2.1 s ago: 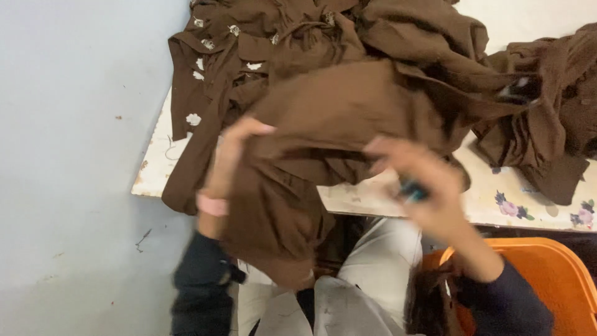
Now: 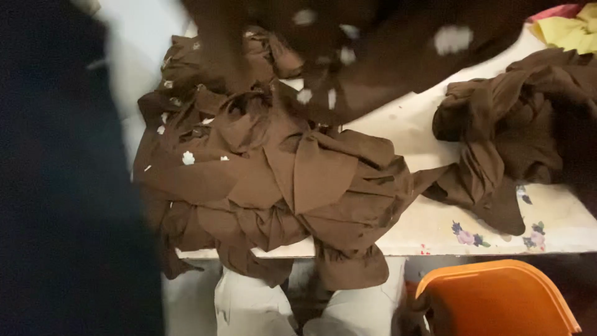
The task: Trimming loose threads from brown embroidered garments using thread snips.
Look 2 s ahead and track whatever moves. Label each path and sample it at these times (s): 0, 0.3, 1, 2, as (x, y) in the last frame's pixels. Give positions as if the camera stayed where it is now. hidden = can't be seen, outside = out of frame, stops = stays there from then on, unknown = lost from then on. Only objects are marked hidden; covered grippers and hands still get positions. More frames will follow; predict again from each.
brown embroidered garment: hidden (330, 148) (310, 163) (324, 158)

